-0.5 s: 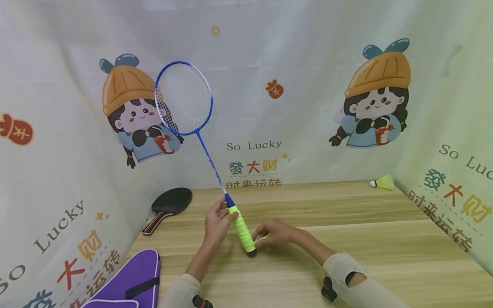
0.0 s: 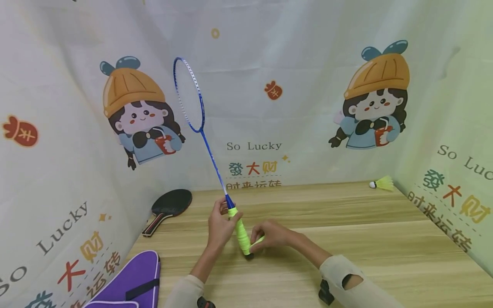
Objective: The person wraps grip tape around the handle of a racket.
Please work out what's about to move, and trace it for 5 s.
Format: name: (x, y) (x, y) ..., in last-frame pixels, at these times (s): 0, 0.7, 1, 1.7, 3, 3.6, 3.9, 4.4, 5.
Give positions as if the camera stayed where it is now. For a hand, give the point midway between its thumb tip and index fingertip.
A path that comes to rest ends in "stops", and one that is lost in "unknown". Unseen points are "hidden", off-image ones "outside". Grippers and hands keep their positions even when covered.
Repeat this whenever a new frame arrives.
blue badminton racket: (204, 139) (196, 141) (192, 143) (198, 142) (199, 144) (189, 152) (186, 154) (185, 158) (189, 163)
neon yellow grip tape: (242, 233) (241, 232) (242, 230) (244, 231) (245, 236) (249, 236) (249, 237) (252, 237) (267, 232)
left hand: (231, 202) (228, 203) (228, 202) (231, 201) (231, 204) (230, 205) (229, 206) (232, 208) (245, 208)
right hand: (247, 241) (248, 240) (248, 236) (251, 240) (252, 244) (257, 242) (251, 238) (250, 236) (251, 224)

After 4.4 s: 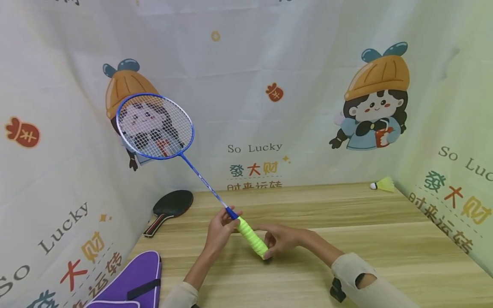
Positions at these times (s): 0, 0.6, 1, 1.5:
blue badminton racket: (186, 159) (190, 163) (199, 168) (226, 179)
neon yellow grip tape: (253, 238) (267, 233) (280, 232) (316, 229)
left hand: (232, 208) (245, 209) (232, 198) (188, 191)
right hand: (250, 237) (252, 225) (266, 225) (297, 221)

